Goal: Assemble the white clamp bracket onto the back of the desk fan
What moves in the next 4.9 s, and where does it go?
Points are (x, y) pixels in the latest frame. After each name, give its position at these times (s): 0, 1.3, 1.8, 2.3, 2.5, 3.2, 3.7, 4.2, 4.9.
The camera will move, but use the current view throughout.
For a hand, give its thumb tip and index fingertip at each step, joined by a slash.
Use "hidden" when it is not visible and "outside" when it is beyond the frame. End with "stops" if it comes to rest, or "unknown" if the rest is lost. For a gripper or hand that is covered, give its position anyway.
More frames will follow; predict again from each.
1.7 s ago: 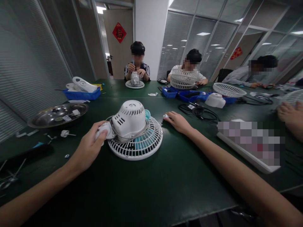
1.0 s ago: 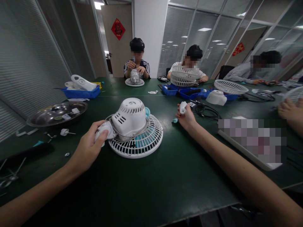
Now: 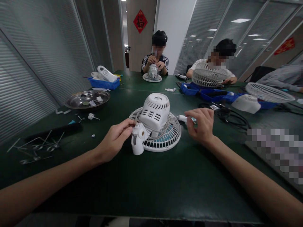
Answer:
white hinged clamp bracket with knob: (138, 138) (151, 144) (148, 143) (135, 137) (124, 126) (130, 129) (139, 139) (143, 139) (139, 137)
left hand: (134, 126)/(139, 128) (145, 148)/(148, 141) (141, 141)/(142, 138) (131, 131)/(134, 128) (128, 126)/(130, 119) (132, 124)/(133, 116) (135, 137)/(140, 128) (137, 138)/(141, 126) (138, 128)/(141, 143)
right hand: (187, 119)/(183, 114) (159, 147)/(151, 148) (159, 146)/(148, 146) (155, 151)/(139, 143) (141, 151)/(132, 143) (147, 142)/(139, 130) (152, 137)/(146, 131) (155, 134)/(150, 128) (152, 137)/(148, 130)

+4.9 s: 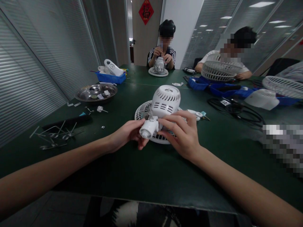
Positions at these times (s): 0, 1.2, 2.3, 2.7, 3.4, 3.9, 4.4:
white hinged clamp bracket with knob: (149, 129) (154, 133) (148, 127) (137, 118) (136, 114) (135, 116) (147, 132)
left hand: (147, 120)/(150, 134) (154, 137)/(151, 136) (148, 127)/(150, 128) (137, 114)/(141, 116) (141, 116)/(139, 109) (140, 117)/(139, 112) (143, 120)/(147, 122)
right hand: (161, 129)/(158, 122) (165, 129)/(160, 123) (164, 131)/(157, 122) (154, 140)/(146, 121) (152, 140)/(145, 122) (153, 142)/(144, 125) (162, 132)/(153, 121)

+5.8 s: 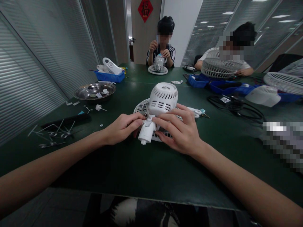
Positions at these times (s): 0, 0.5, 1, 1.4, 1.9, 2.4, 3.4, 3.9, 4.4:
white hinged clamp bracket with knob: (147, 130) (147, 132) (148, 131) (149, 131) (140, 127) (132, 110) (143, 125) (149, 130) (148, 131)
left hand: (143, 122)/(146, 125) (145, 129)/(143, 135) (144, 126)/(143, 129) (142, 125)/(142, 122) (143, 124)/(140, 127) (135, 106)/(136, 106) (134, 108)/(137, 117) (144, 120)/(146, 128) (145, 127)/(146, 129)
right hand: (157, 131)/(154, 120) (159, 131)/(153, 121) (159, 130)/(154, 120) (161, 141)/(154, 129) (156, 136)/(146, 124) (155, 139)/(141, 127) (160, 129)/(153, 119) (157, 130)/(155, 122) (156, 133)/(158, 123)

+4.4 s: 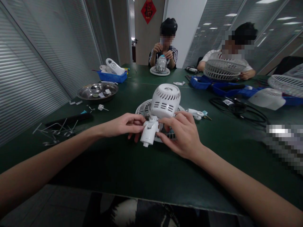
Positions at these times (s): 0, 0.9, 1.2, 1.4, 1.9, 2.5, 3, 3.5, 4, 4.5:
white hinged clamp bracket with knob: (150, 132) (149, 130) (141, 123) (141, 124) (144, 130) (147, 132) (146, 131) (139, 124) (136, 123) (137, 123)
left hand: (147, 128)/(148, 130) (147, 118)/(147, 132) (141, 113)/(139, 124) (141, 111)/(135, 128) (146, 117)/(133, 136) (148, 131)/(143, 137) (146, 132)/(145, 126) (139, 122)/(137, 113) (135, 119)/(138, 115) (135, 120)/(133, 114)
right hand: (158, 134)/(160, 124) (163, 139)/(155, 125) (157, 141)/(148, 123) (158, 139)/(147, 122) (163, 140)/(151, 128) (167, 138)/(154, 131) (166, 138)/(153, 131) (159, 139)/(148, 130) (157, 141)/(147, 134) (157, 141)/(147, 134)

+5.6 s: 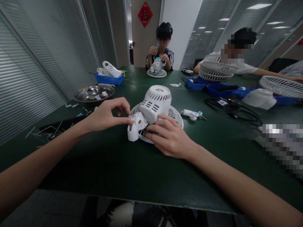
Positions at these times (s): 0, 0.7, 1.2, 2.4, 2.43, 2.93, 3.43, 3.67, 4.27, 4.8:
white desk fan head with grille: (156, 112) (157, 112) (157, 112) (153, 107) (153, 107) (154, 106) (156, 106) (157, 106) (154, 108) (152, 106)
white hinged clamp bracket with knob: (135, 126) (137, 129) (140, 132) (144, 127) (144, 128) (146, 129) (147, 129) (147, 129) (145, 129) (144, 129)
left hand: (133, 124)/(130, 116) (136, 126)/(134, 123) (139, 129)/(136, 126) (144, 123)/(132, 140) (144, 123)/(131, 140) (145, 125)/(138, 146) (133, 117)/(129, 117) (128, 120)/(131, 123) (130, 127)/(128, 132) (141, 121)/(141, 136)
right hand: (153, 141)/(146, 136) (156, 137)/(144, 127) (158, 135)/(146, 128) (155, 135)/(149, 122) (155, 135)/(150, 122) (156, 133)/(146, 120) (159, 133)/(148, 120) (159, 133)/(147, 120) (158, 131)/(149, 118) (153, 133)/(147, 119)

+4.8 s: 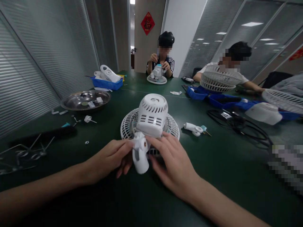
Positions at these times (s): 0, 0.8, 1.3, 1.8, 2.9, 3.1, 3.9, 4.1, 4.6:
white desk fan head with grille: (151, 122) (151, 121) (161, 116) (159, 119) (157, 117) (156, 117) (159, 114) (159, 114) (156, 115)
white hinged clamp bracket with knob: (140, 153) (134, 146) (154, 141) (152, 141) (131, 125) (129, 122) (151, 139) (148, 137) (142, 134)
right hand: (152, 159)/(145, 140) (154, 154)/(141, 142) (172, 149)/(163, 144) (220, 127)/(209, 120) (208, 126)/(201, 124) (208, 127)/(201, 124) (167, 160)/(153, 141) (165, 162)/(152, 139) (160, 154)/(146, 138)

